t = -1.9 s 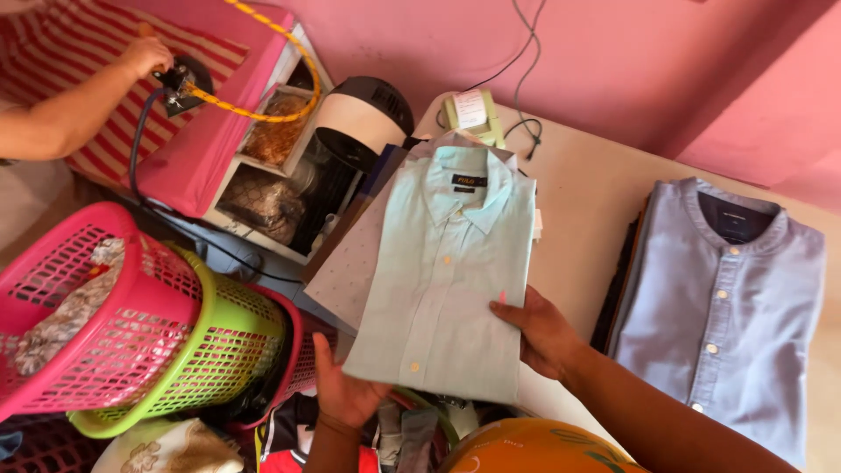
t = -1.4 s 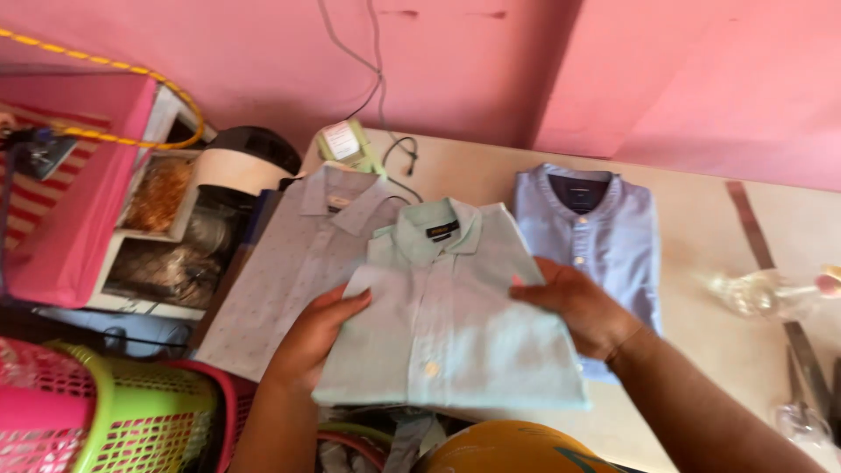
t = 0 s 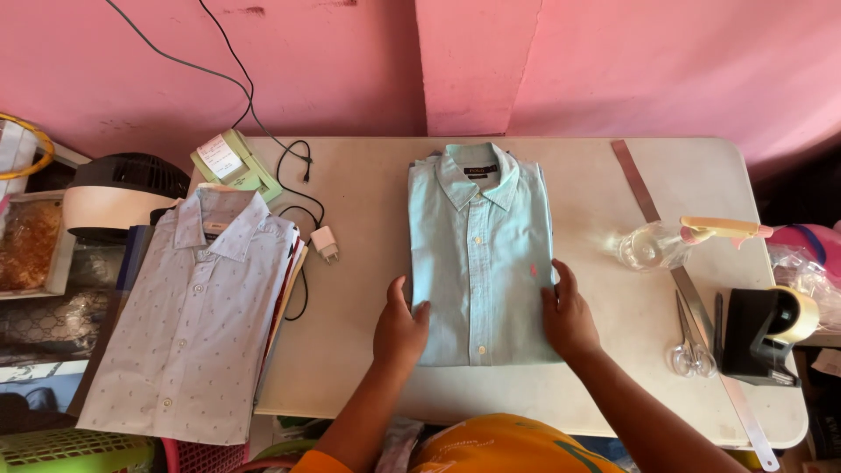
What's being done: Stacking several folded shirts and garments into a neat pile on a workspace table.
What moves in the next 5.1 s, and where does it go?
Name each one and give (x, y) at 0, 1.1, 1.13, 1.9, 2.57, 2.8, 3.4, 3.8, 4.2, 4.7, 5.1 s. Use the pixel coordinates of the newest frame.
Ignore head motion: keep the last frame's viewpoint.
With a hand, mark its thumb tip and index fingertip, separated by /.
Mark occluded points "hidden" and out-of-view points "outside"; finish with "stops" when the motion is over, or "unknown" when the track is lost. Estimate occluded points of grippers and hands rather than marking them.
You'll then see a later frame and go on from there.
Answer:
light grey patterned shirt: (191, 315) (191, 315) (191, 315) (191, 315) (236, 314) (216, 327) (291, 377) (421, 265) (470, 264) stops
left hand: (426, 308)/(401, 280) (473, 301)/(459, 258) (471, 301)/(456, 259) (267, 389)/(238, 373) (193, 423)/(200, 435) (186, 437)/(192, 424) (216, 416)/(235, 391) (317, 250)/(312, 206) (417, 294)/(409, 278) (415, 297)/(408, 278) (421, 289)/(414, 279)
right hand: (547, 294)/(554, 264) (478, 263)/(500, 226) (478, 265)/(500, 228) (478, 337)/(479, 282) (304, 388)/(302, 378) (251, 365)/(244, 385) (317, 388)/(315, 340) (472, 258)/(473, 216) (530, 287)/(536, 278) (538, 305)/(541, 300) (530, 289)/(539, 287)

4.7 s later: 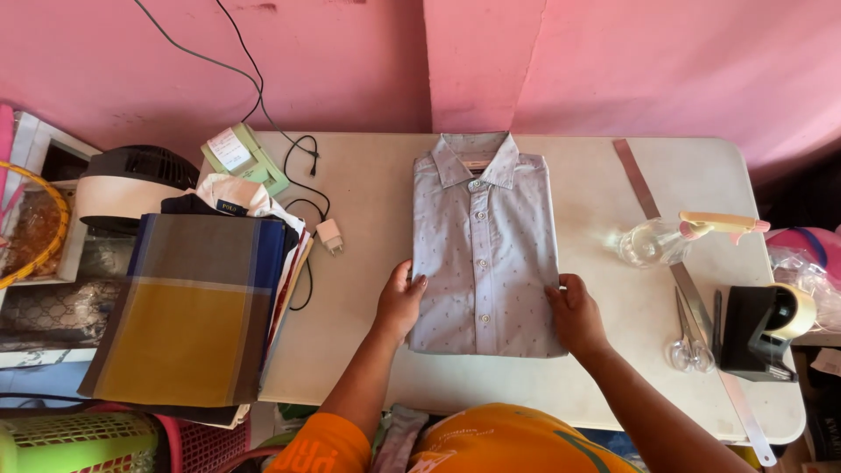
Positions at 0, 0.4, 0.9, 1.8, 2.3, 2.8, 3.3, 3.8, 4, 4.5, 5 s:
mustard, grey and blue folded cloth: (191, 309) (191, 309) (191, 309) (191, 309) (191, 309) (191, 309) (191, 309) (232, 306) (237, 326) (316, 339) (366, 312)
left hand: (425, 281)/(418, 263) (431, 274)/(424, 265) (427, 236)/(420, 243) (509, 292)/(502, 241) (501, 301)/(492, 251) (416, 337)/(402, 293) (229, 397)/(201, 398) (197, 389)/(207, 385) (237, 401)/(247, 390) (241, 414)/(257, 392) (290, 350)/(281, 326)
right hand: (548, 291)/(551, 287) (540, 277)/(549, 276) (544, 225)/(549, 235) (490, 205)/(484, 178) (498, 285)/(495, 248) (492, 344)/(490, 294) (402, 322)/(396, 306) (318, 365)/(318, 360) (292, 319)/(282, 343) (373, 353)/(365, 309) (413, 356)/(424, 343)

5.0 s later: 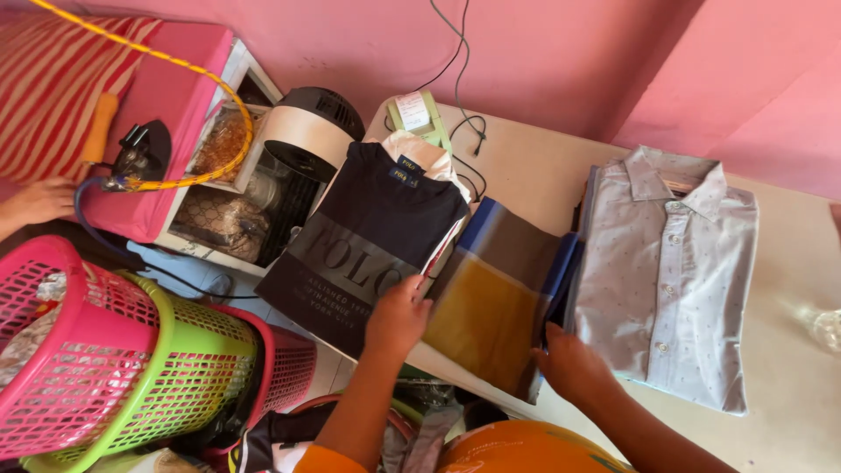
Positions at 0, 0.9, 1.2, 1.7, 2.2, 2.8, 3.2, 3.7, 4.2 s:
mustard, grey and blue folded cloth: (497, 296) (519, 279) stops
black POLO T-shirt: (365, 247) (356, 249) (354, 264) (438, 319) (760, 239) (671, 281) (660, 282) (670, 282) (664, 272)
left hand: (426, 306)/(423, 282) (352, 329)/(349, 342) (383, 344)/(388, 353) (361, 339)/(377, 313) (613, 230)/(627, 197) (572, 308)/(563, 270) (572, 316)/(554, 284) (682, 375)/(700, 341) (678, 378)/(699, 342)
right hand: (540, 354)/(552, 345) (444, 341)/(437, 336) (416, 302)/(408, 302) (510, 352)/(486, 295) (831, 282)/(818, 208) (720, 349)/(729, 304) (713, 361)/(729, 325) (725, 325)/(745, 307) (654, 259)/(657, 227)

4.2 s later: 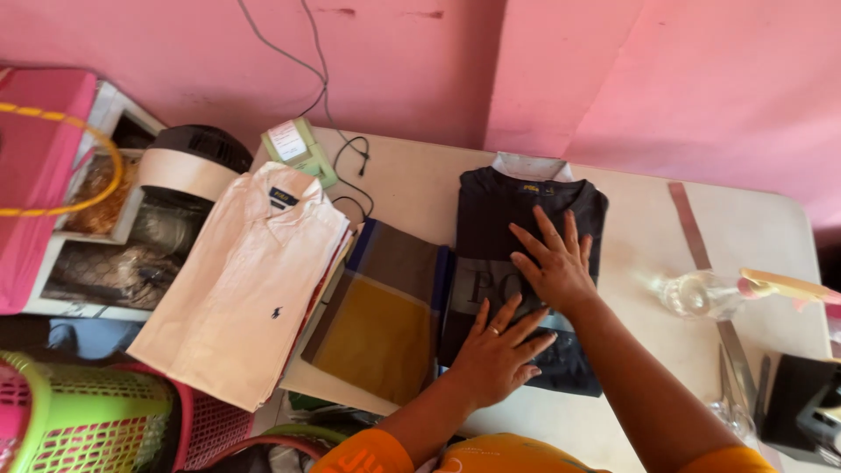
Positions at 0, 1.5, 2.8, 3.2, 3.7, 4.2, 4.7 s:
white shirt with navy pony logo: (247, 282) (270, 279) (350, 347) (524, 246) (515, 282) (519, 275) (522, 276)
left hand: (538, 371)/(552, 334) (214, 361)/(210, 372) (252, 322)/(272, 307) (437, 265)/(442, 231) (450, 309)/(445, 281) (456, 281)/(451, 269) (463, 244)/(452, 230)
right hand: (514, 259)/(516, 228) (340, 379)/(336, 363) (439, 337)/(429, 285) (630, 273)/(644, 186) (582, 333)/(593, 296) (587, 301)/(592, 285) (589, 230)/(601, 227)

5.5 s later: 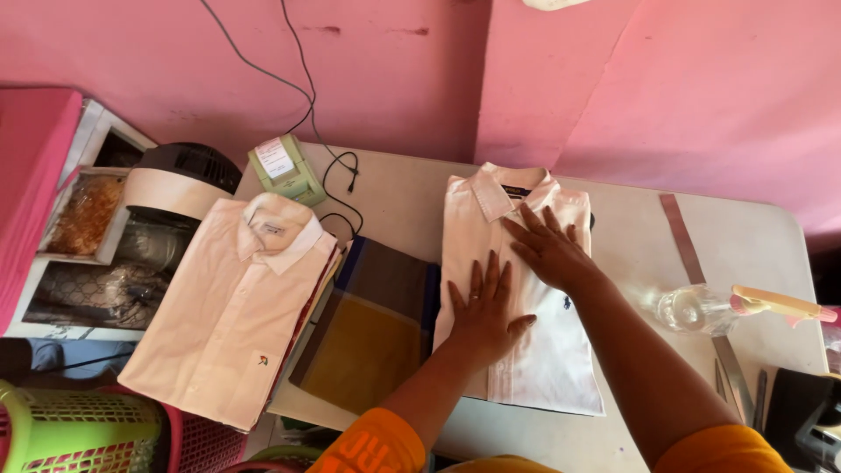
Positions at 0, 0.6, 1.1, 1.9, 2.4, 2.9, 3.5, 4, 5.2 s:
white shirt with umbrella logo: (236, 311) (236, 311) (266, 299) (232, 323) (284, 373) (412, 305) (493, 292) (503, 299) (503, 299)
left hand: (531, 318)/(509, 264) (317, 342)/(292, 314) (212, 390)/(202, 398) (198, 388)/(195, 382) (183, 442)/(245, 422) (275, 285)/(301, 248) (421, 319)/(419, 295) (421, 326)/(421, 300) (527, 365)/(523, 313)
right hand: (514, 244)/(506, 223) (455, 330)/(459, 291) (474, 324)/(485, 280) (305, 349)/(323, 347) (324, 407)/(322, 372) (518, 300)/(506, 262) (549, 351)/(556, 317) (557, 364)/(560, 331) (564, 294)/(589, 274)

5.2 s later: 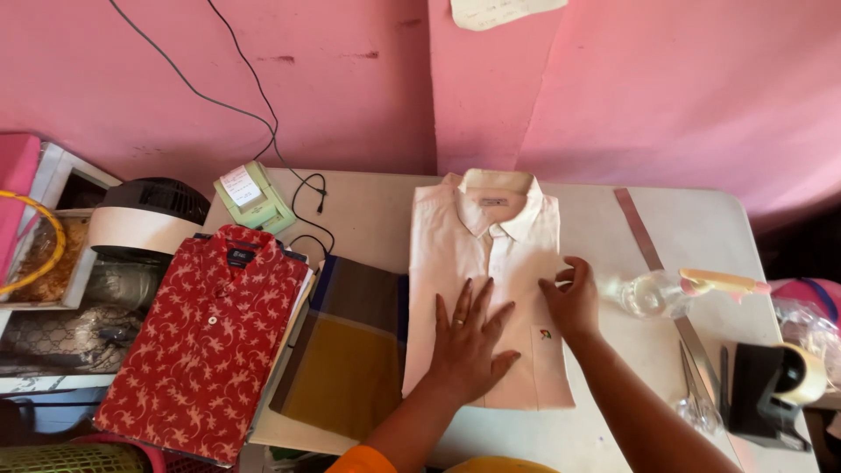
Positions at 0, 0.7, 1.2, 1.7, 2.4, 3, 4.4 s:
red lizard-print shirt: (206, 342) (206, 342) (206, 342) (206, 342) (206, 342) (214, 342) (388, 316)
left hand: (515, 353)/(508, 303) (505, 349)/(491, 300) (467, 327)/(437, 284) (426, 362)/(408, 326) (199, 423)/(195, 417) (174, 411)/(180, 405) (261, 302)/(271, 257)
right hand: (545, 284)/(567, 263) (450, 255)/(452, 223) (483, 286)/(509, 247) (453, 376)/(456, 319) (456, 357)/(466, 302) (439, 338)/(444, 311) (460, 307)/(461, 253)

